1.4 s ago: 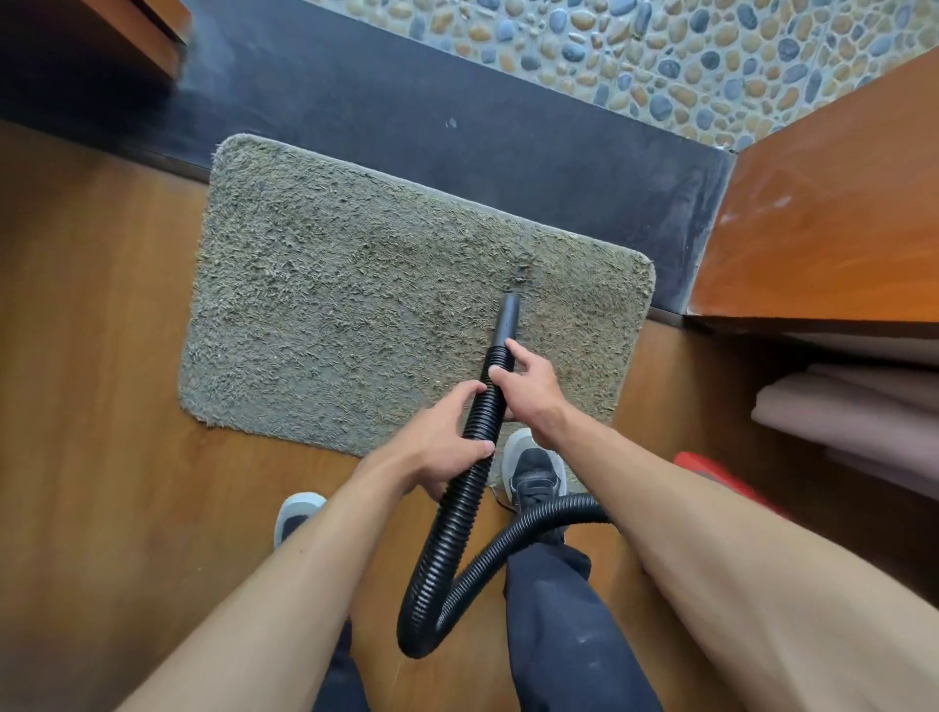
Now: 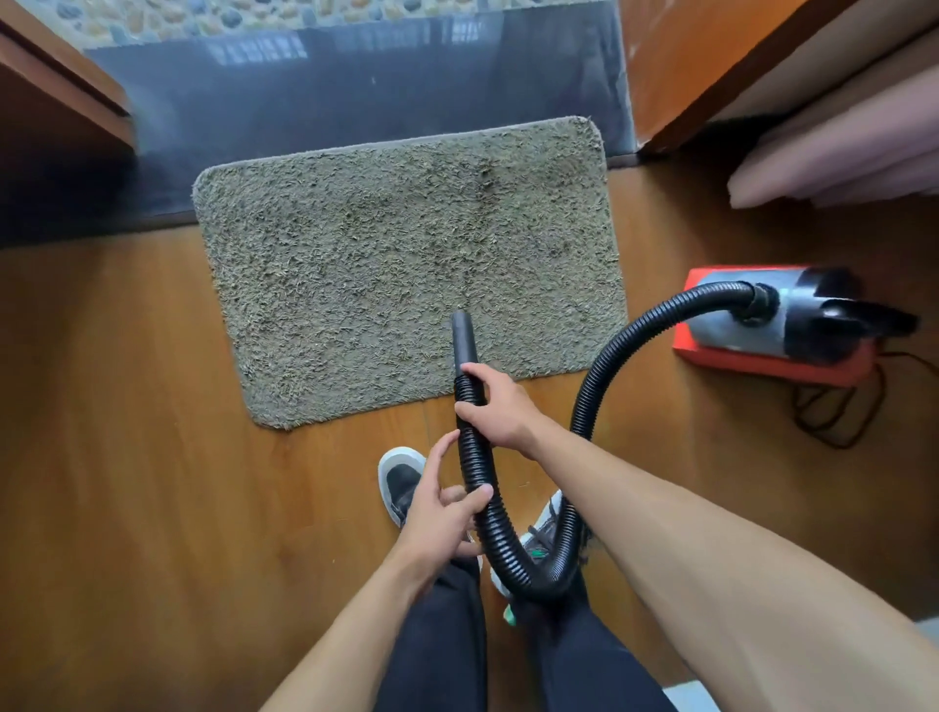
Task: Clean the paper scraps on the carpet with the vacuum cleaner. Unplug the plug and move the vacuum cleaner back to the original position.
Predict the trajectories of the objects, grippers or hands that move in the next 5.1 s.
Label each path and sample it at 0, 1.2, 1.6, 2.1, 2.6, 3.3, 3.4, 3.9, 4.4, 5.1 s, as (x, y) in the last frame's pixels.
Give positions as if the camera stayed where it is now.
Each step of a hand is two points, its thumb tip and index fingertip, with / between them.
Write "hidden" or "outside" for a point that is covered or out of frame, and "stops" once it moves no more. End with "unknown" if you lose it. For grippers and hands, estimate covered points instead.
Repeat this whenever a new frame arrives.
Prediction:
black ribbed vacuum hose: (506, 558) outside outside outside (874, 629) (774, 550) (764, 553) (727, 577) (692, 564) (672, 559)
left hand: (493, 489)/(468, 432) outside outside outside outside (933, 587)/outside (918, 587)/outside (876, 590)/(924, 549) (809, 552)/(843, 513) (795, 539)/(828, 496)
right hand: (461, 402)/(462, 363) outside outside outside outside outside outside (882, 543)/(907, 524) (853, 513)/(862, 490) (844, 390)/(885, 339)

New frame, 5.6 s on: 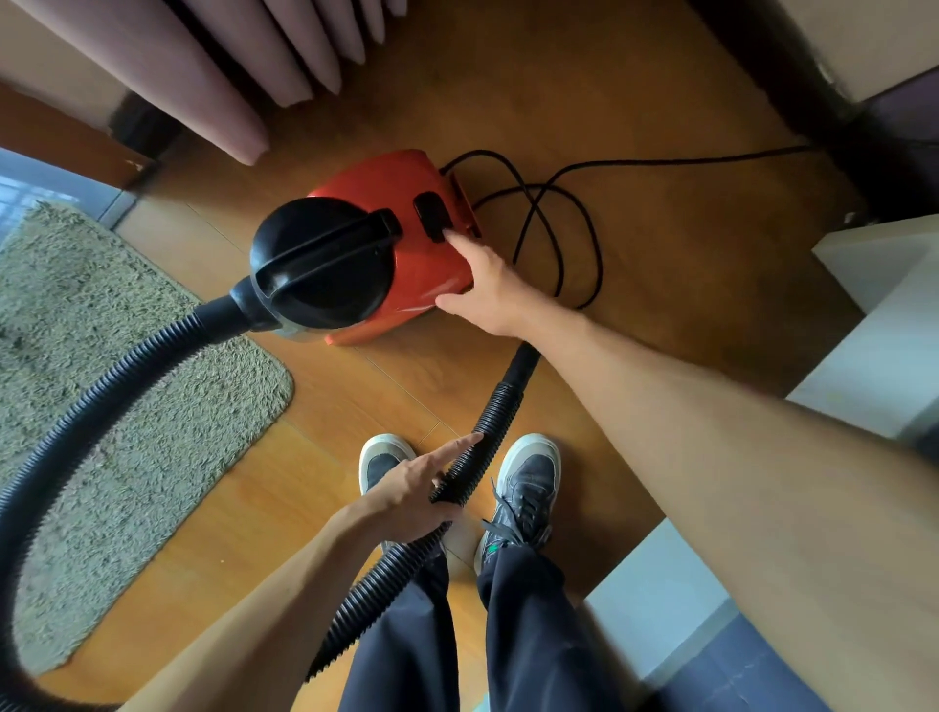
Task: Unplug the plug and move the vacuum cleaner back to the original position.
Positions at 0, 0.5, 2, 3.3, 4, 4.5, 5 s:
black ribbed vacuum hose: (374, 590) (375, 596) (392, 518) (724, 369) stops
left hand: (454, 504)/(480, 428) (465, 506)/(489, 429) (446, 466)/(464, 418) unknown
right hand: (439, 298)/(450, 234) (499, 439)/(525, 396) (506, 408)/(551, 369) unknown

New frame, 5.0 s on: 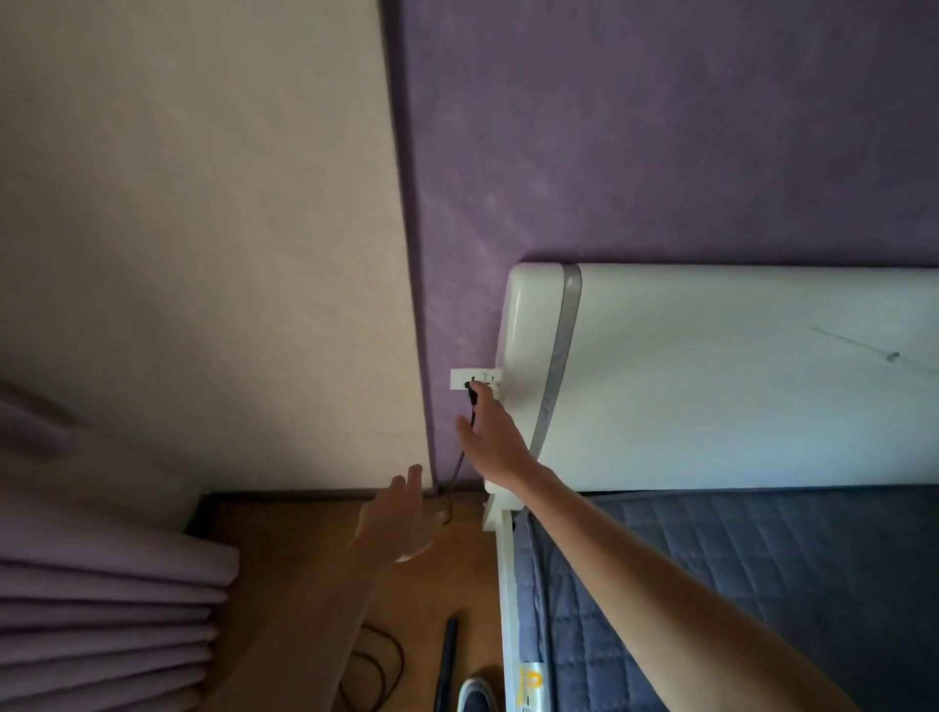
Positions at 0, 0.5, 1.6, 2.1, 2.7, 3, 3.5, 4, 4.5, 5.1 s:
black power plug with cord: (471, 389) (471, 389) (471, 387) (427, 414) (269, 460) (180, 554) outside outside outside outside
left hand: (443, 507)/(420, 465) (469, 489)/(462, 458) (460, 498)/(470, 483) (435, 530)/(438, 526) (326, 589)/(331, 568) (268, 674)/(265, 654) outside outside outside outside
right hand: (458, 416)/(470, 380) (456, 407)/(488, 384) (465, 410)/(492, 377) (430, 423)/(434, 415) (276, 475)/(277, 461) (188, 569)/(187, 549) outside outside outside outside

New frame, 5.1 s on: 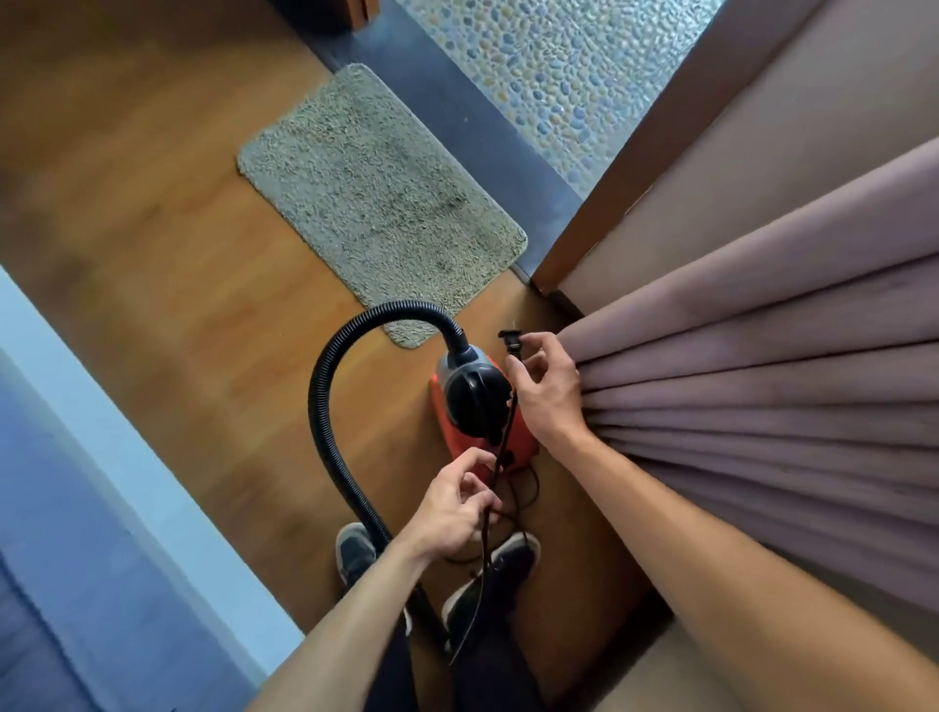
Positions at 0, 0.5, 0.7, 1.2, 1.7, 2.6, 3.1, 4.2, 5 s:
red and black vacuum cleaner: (480, 407) (480, 407) (480, 407) (480, 407) (480, 407) (485, 412) (494, 412) (484, 409) (384, 263)
black ribbed vacuum hose: (321, 426) (321, 426) (321, 426) (321, 426) (321, 426) (321, 426) (321, 426) (285, 413) outside
black power plug with cord: (512, 342) (460, 366) (459, 368) (469, 362) (462, 362) (474, 355) (470, 356) (448, 352) outside
left hand: (487, 492)/(502, 468) (438, 514)/(448, 484) (437, 504)/(449, 474) (490, 480)/(498, 449) (484, 465)/(492, 444) (487, 452)/(467, 449) (356, 462)/(322, 458) (311, 456)/(286, 446) outside
right hand: (512, 357)/(517, 345) (460, 380)/(462, 371) (460, 386)/(460, 369) (477, 389)/(470, 360) (475, 384)/(465, 362) (463, 381)/(482, 363) (462, 378)/(482, 372) (445, 376)/(461, 370) (197, 71)/(256, 72)

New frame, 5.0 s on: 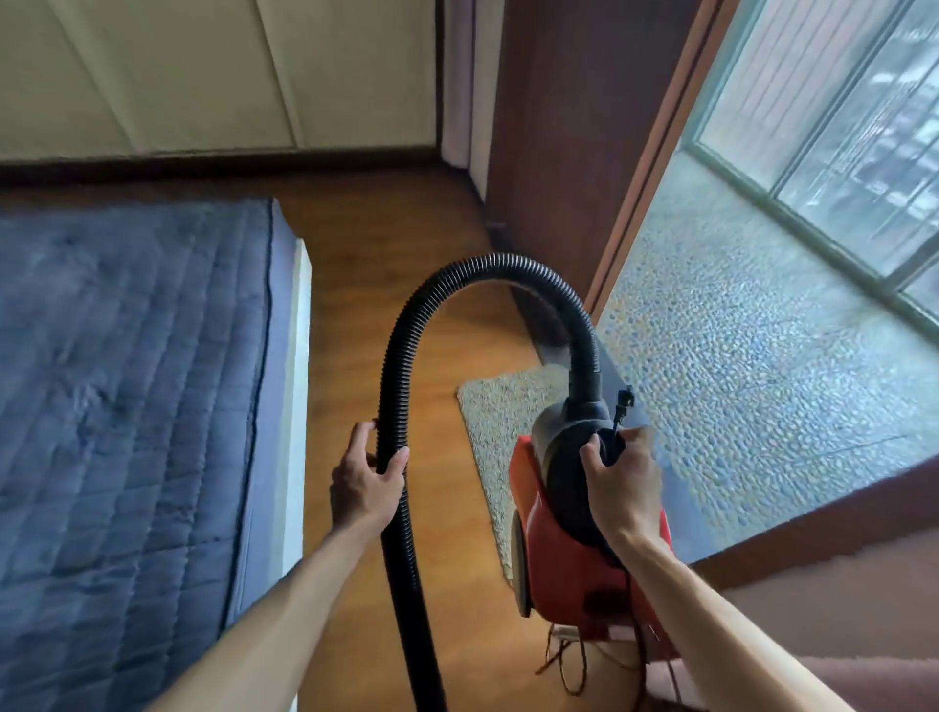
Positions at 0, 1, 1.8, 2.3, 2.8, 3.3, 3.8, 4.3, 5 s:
red and black vacuum cleaner: (580, 521) outside outside outside outside outside outside outside outside
black ribbed vacuum hose: (396, 367) outside outside outside outside outside outside outside outside
black power plug with cord: (625, 401) outside outside outside outside outside outside outside outside
left hand: (403, 446)/(386, 431) outside outside outside outside outside outside outside outside
right hand: (595, 433)/(617, 441) outside outside outside outside outside outside outside outside

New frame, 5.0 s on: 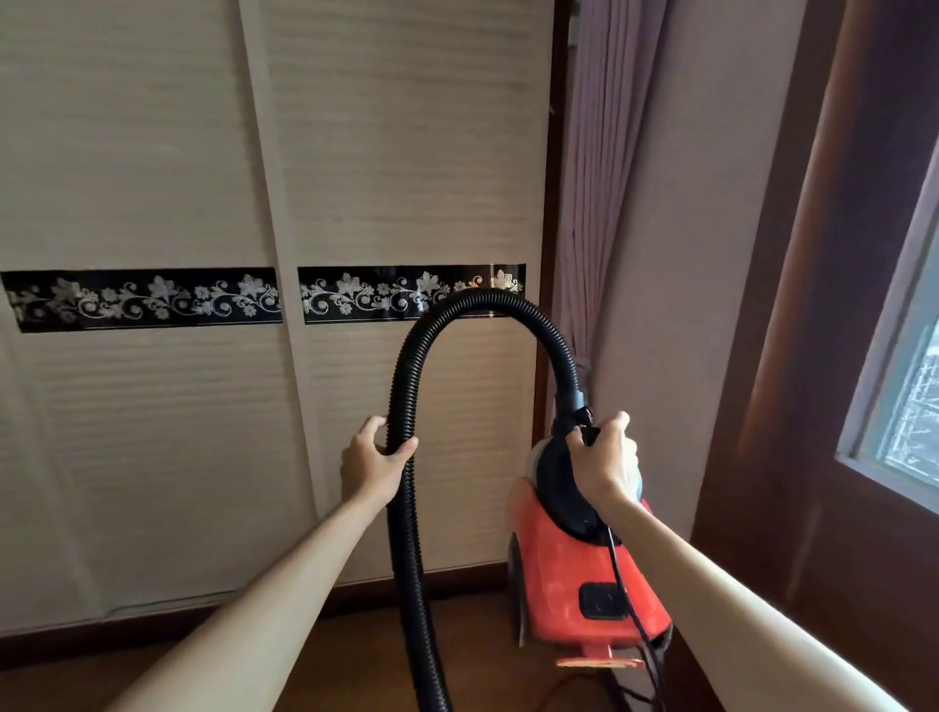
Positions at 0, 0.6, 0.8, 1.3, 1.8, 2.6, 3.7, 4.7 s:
red and black vacuum cleaner: (584, 555) (525, 472) (519, 454) (512, 432) (491, 423) (508, 461) (496, 498) (496, 581)
black ribbed vacuum hose: (403, 396) (409, 372) (417, 365) (435, 352) (463, 344) (508, 376) (529, 446) (522, 524)
black power plug with cord: (584, 421) (531, 390) (528, 381) (527, 367) (524, 370) (556, 418) (546, 484) (539, 578)
left hand: (416, 437)/(393, 428) (416, 399)/(402, 391) (422, 389)/(412, 381) (439, 368)/(432, 362) (461, 359)/(458, 352) (502, 388)/(504, 383) (513, 457)/(519, 454) (508, 532)/(512, 529)
right hand: (581, 431)/(604, 436) (528, 397)/(543, 402) (525, 389)/(537, 393) (523, 373)/(533, 377) (519, 376)/(525, 381) (549, 421)/(554, 428) (537, 486)/(539, 492) (531, 577)/(532, 586)

